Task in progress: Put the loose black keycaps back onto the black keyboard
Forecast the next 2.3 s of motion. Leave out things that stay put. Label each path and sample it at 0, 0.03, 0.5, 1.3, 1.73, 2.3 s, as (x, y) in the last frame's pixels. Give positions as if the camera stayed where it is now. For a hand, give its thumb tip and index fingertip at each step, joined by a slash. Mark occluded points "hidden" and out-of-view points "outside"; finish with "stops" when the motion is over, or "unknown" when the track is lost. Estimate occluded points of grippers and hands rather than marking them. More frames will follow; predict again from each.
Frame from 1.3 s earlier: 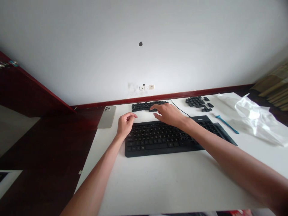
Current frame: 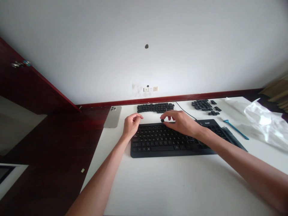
small black keycap: (162, 121) (164, 123) (176, 141) (176, 144) stops
right hand: (166, 122)/(162, 120) (168, 124)/(164, 122) (180, 141)/(174, 139) (180, 142)/(176, 145) stops

